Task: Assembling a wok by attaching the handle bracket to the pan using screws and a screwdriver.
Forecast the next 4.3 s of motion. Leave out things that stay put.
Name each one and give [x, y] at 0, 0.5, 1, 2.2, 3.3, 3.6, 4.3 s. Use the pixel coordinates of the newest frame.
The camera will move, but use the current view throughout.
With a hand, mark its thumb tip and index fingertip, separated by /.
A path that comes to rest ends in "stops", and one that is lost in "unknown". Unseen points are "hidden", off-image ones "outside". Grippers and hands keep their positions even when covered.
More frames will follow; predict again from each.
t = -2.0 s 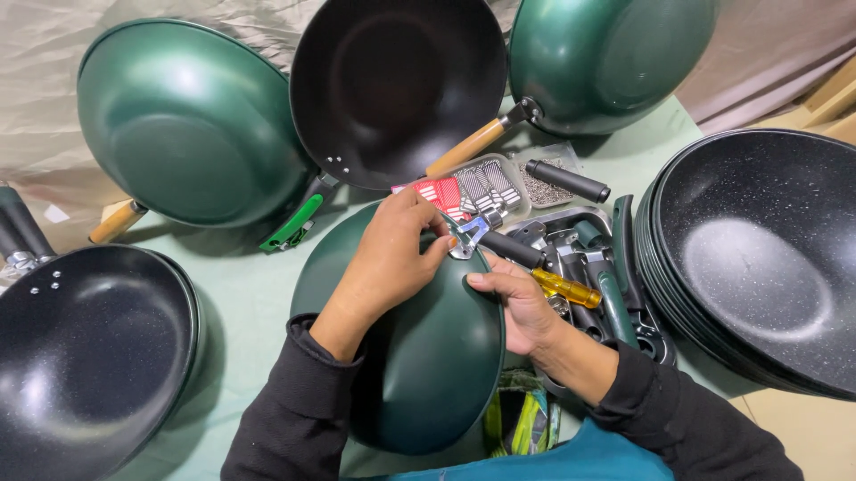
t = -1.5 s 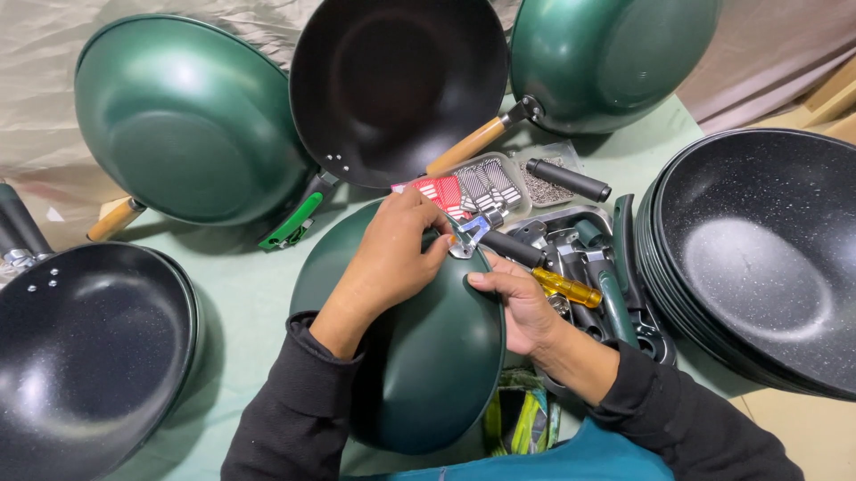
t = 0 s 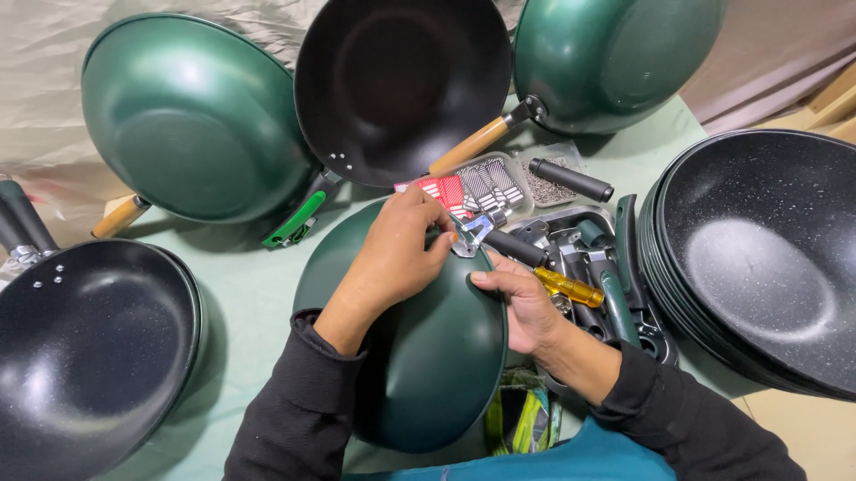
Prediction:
green wok with speckled black interior and metal handle bracket: [404, 323] [406, 323] [404, 323] [381, 336] [285, 306] [311, 320] [328, 320]
left hand: [451, 237]/[448, 237] [446, 230]/[446, 233] [450, 235]/[447, 234] [409, 235]/[414, 234] [206, 370]/[197, 376] [237, 425]/[228, 430] [257, 420]/[255, 417]
right hand: [468, 277]/[461, 265] [467, 278]/[461, 265] [468, 277]/[459, 263] [445, 302]/[432, 282] [292, 416]/[244, 394] [333, 456]/[268, 419] [289, 440]/[271, 415]

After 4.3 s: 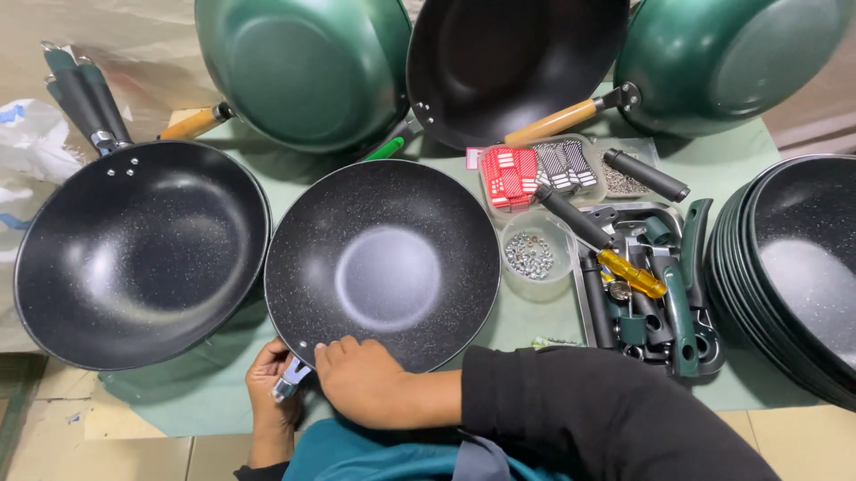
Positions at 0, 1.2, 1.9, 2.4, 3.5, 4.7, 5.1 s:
left hand: [300, 349]/[298, 346] [304, 348]/[290, 335] [307, 350]/[292, 335] [308, 351]/[292, 333] [303, 360]/[294, 351] [325, 401]/[324, 389] [321, 372]/[319, 364]
right hand: [336, 371]/[320, 345] [542, 244]/[539, 247] [535, 246]/[528, 241] [535, 244]/[531, 246] [557, 228]/[557, 223] [312, 347]/[306, 340] [327, 347]/[321, 344]

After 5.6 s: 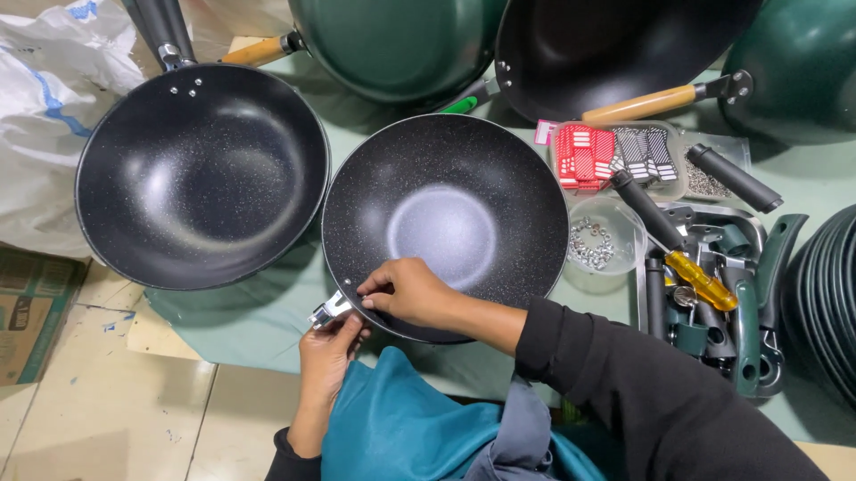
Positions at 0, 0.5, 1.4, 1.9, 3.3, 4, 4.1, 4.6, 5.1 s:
right hand: [364, 302]/[359, 293] [366, 302]/[368, 301] [366, 305]/[361, 301] [368, 304]/[363, 301] [368, 304]/[364, 305] [380, 337]/[362, 301] [381, 345]/[362, 301] [393, 343]/[365, 301] [386, 340]/[365, 306]

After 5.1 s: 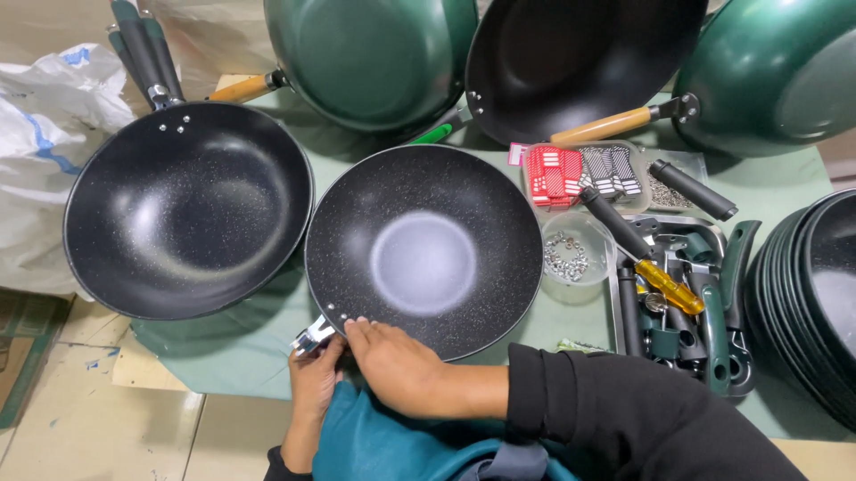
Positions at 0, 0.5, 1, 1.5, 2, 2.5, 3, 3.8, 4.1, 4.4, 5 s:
green wok with speckled black interior and metal handle bracket: [424, 254] [428, 242] [509, 181] [514, 228] [495, 241] stops
left hand: [342, 334]/[339, 328] [355, 290]/[345, 286] [602, 127]/[584, 132] [604, 180]/[596, 175] [593, 204]/[584, 203] [586, 205]/[581, 203] [586, 205]/[583, 201] stops
right hand: [370, 356]/[349, 324] [408, 325]/[350, 277] [579, 215]/[567, 159] [604, 226]/[587, 186] [587, 253]/[572, 213] stops

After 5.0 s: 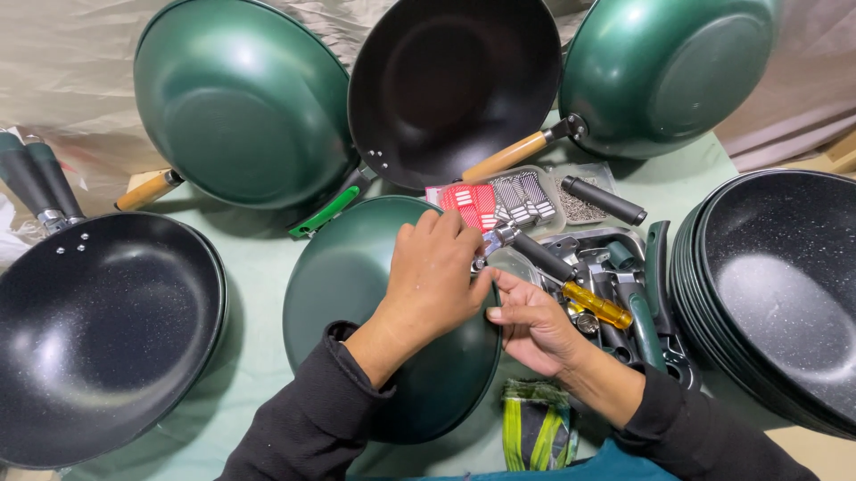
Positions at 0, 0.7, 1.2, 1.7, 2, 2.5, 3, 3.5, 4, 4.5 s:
left hand: [478, 269]/[472, 259] [477, 266]/[472, 263] [474, 262]/[472, 264] [478, 265]/[471, 262] [465, 249]/[464, 243] [467, 251]/[452, 254] [456, 233]/[450, 225] [452, 233]/[449, 236] [448, 234]/[439, 233] [441, 234]/[432, 235]
right hand: [485, 313]/[470, 275] [486, 312]/[470, 275] [486, 314]/[471, 278] [484, 313]/[468, 274] [486, 311]/[471, 277] [483, 313]/[468, 277] [481, 316]/[465, 277] [481, 317]/[466, 281] [475, 315]/[459, 275] [456, 307]/[446, 279]

